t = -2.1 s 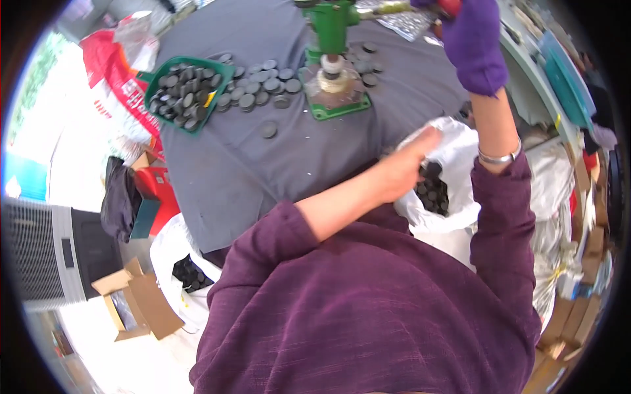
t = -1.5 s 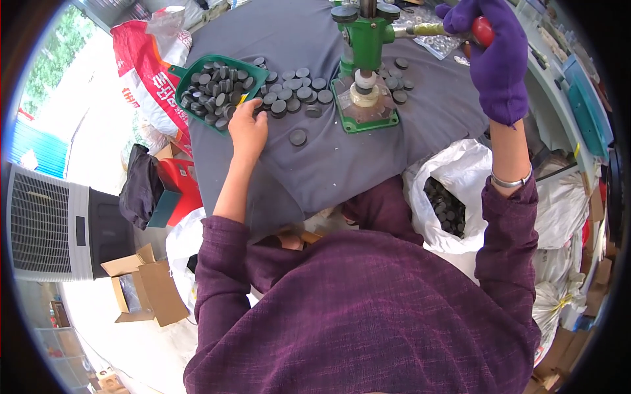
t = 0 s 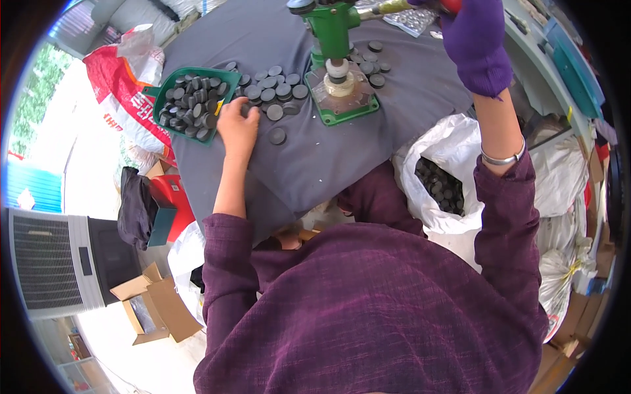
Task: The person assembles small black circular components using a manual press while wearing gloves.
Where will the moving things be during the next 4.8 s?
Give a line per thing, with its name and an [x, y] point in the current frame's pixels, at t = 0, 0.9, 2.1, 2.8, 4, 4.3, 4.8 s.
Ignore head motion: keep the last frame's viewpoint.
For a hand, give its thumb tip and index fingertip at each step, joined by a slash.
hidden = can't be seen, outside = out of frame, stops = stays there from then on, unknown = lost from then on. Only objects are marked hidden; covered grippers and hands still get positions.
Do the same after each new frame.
press lever with red knob: [406, 5] [384, 12] [386, 12] [394, 11] [384, 12] [425, 7] [410, 3]
handful of black round caps: [246, 109] [245, 117] [248, 117] [273, 101] [410, 166] hidden hidden
left hand: [254, 109]/[246, 100] [255, 122]/[247, 109] [260, 119]/[256, 105] [275, 110]/[273, 93] [416, 173]/[424, 157] [450, 182]/[453, 142] [290, 75]/[278, 65]

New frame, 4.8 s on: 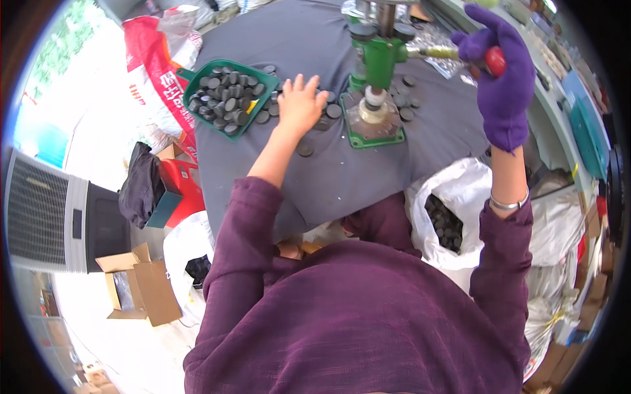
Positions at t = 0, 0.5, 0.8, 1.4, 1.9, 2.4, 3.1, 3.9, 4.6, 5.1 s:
handful of black round caps: hidden hidden hidden hidden hidden [219, 84] [255, 146] [268, 172] [273, 170] [231, 122]
left hand: [324, 93]/[314, 81] [295, 117]/[290, 103] [200, 120]/[198, 115] [218, 89]/[210, 86] [237, 94]/[230, 91] [230, 87]/[222, 77] [252, 156]/[246, 132] [248, 155]/[264, 145] [258, 152]/[265, 152] [243, 122]/[224, 113]

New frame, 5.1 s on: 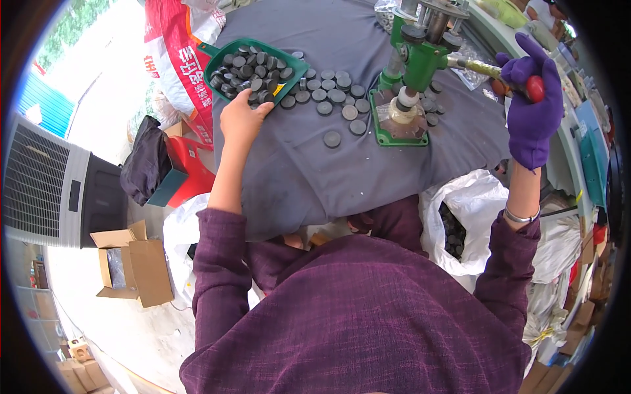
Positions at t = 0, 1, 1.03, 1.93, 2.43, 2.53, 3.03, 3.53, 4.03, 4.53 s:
handful of black round caps: [255, 102] [278, 101] [283, 102] [312, 123] [304, 131] [302, 130] [295, 125] [256, 108] [262, 104] [265, 100]
left hand: [268, 104]/[248, 92] [278, 107]/[273, 91] [286, 109]/[280, 91] [318, 133]/[313, 115] [312, 146]/[301, 123] [314, 140]/[302, 122] [303, 130]/[291, 119] [260, 115]/[249, 105] [265, 112]/[256, 103] [265, 107]/[259, 95]

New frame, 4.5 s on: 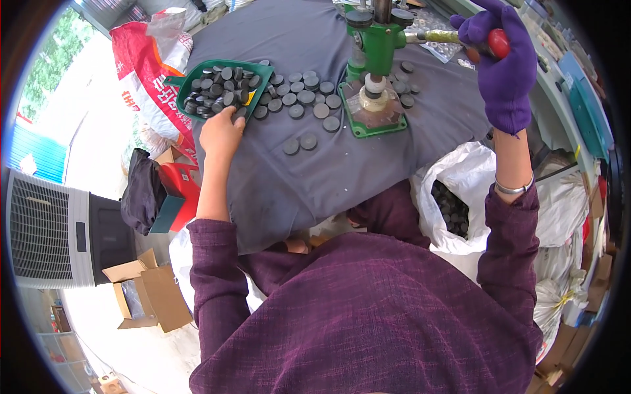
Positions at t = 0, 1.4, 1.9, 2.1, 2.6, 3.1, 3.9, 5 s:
press lever with red knob: [453, 37] [458, 42] [434, 47] [439, 45] [453, 39] [450, 35] [446, 12] [449, 73]
handful of black round caps: [239, 114] [274, 134] [462, 195] hidden hidden hidden hidden hidden
black round cap: [331, 124] [331, 124] [331, 124] [331, 124] [331, 124] [332, 123] [362, 101] hidden
left hand: [240, 121]/[232, 111] [283, 134]/[283, 115] [474, 183]/[464, 178] [447, 176]/[446, 171] [296, 132]/[294, 122] [333, 131]/[327, 116] [365, 107]/[354, 81] [327, 112]/[321, 99]
right hand: [513, 13]/outside [512, 16]/outside [500, 3]/outside [507, 2]/outside [514, 12]/outside [494, 1]/outside outside [488, 95]/[468, 74]

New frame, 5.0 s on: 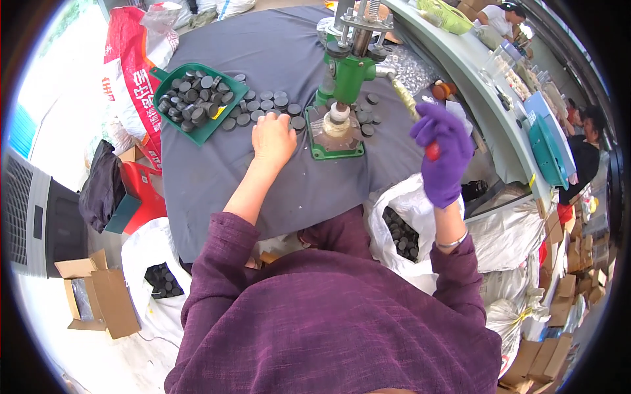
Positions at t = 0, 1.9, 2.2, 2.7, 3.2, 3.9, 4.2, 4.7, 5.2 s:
press lever with red knob: [409, 104] [416, 60] [418, 59] [404, 113] [417, 86] [421, 60] [418, 67] [403, 109] [416, 66]
black round cap: [298, 123] [296, 127] [330, 122] hidden hidden hidden hidden hidden hidden
black round cap: [273, 156] [273, 156] [273, 156] [273, 156] [296, 145] [328, 129] [335, 120] hidden hidden
black round cap: [254, 160] [254, 160] [254, 160] [254, 160] [254, 160] [254, 160] [254, 160] [254, 160] [282, 145]
left hand: [291, 132]/[287, 119] [300, 136]/[295, 121] [332, 132]/[320, 99] [327, 127]/[315, 99] [281, 163]/[281, 146] [325, 139]/[316, 103] [335, 127]/[317, 93] [298, 138]/[293, 116] [285, 154]/[279, 126]
right hand: [443, 126]/[427, 107] [457, 17]/[426, 10] [462, 15]/[430, 8] [436, 144]/[419, 127] [456, 81]/[432, 60] [466, 17]/[432, 10] [467, 32]/[432, 22] [423, 147]/[409, 135] [466, 29]/[431, 18]

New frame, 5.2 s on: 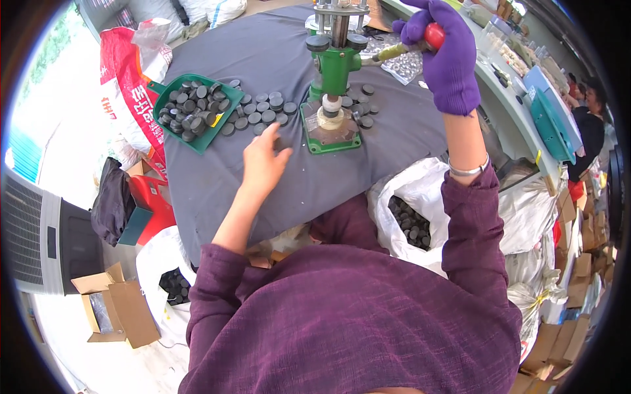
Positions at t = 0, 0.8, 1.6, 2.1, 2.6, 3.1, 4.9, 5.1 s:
press lever with red knob: [398, 50] [390, 96] [398, 53] stops
black round cap: hidden hidden [282, 116] [290, 107] [296, 127] [326, 114] hidden hidden
left hand: [284, 153]/[276, 126] [309, 117]/[298, 91] [284, 125]/[279, 112] [296, 124]/[296, 109] [298, 136]/[296, 120] [330, 122]/[310, 90] [284, 128]/[282, 116] [278, 129]/[275, 117]
right hand: [442, 6]/[406, 1] [417, 129]/[400, 119] [436, 14]/[402, 6] [442, 7]/[405, 6] [442, 4]/[404, 4] [445, 9]/[405, 6] [438, 4]/[400, 2] [442, 5]/[402, 1]

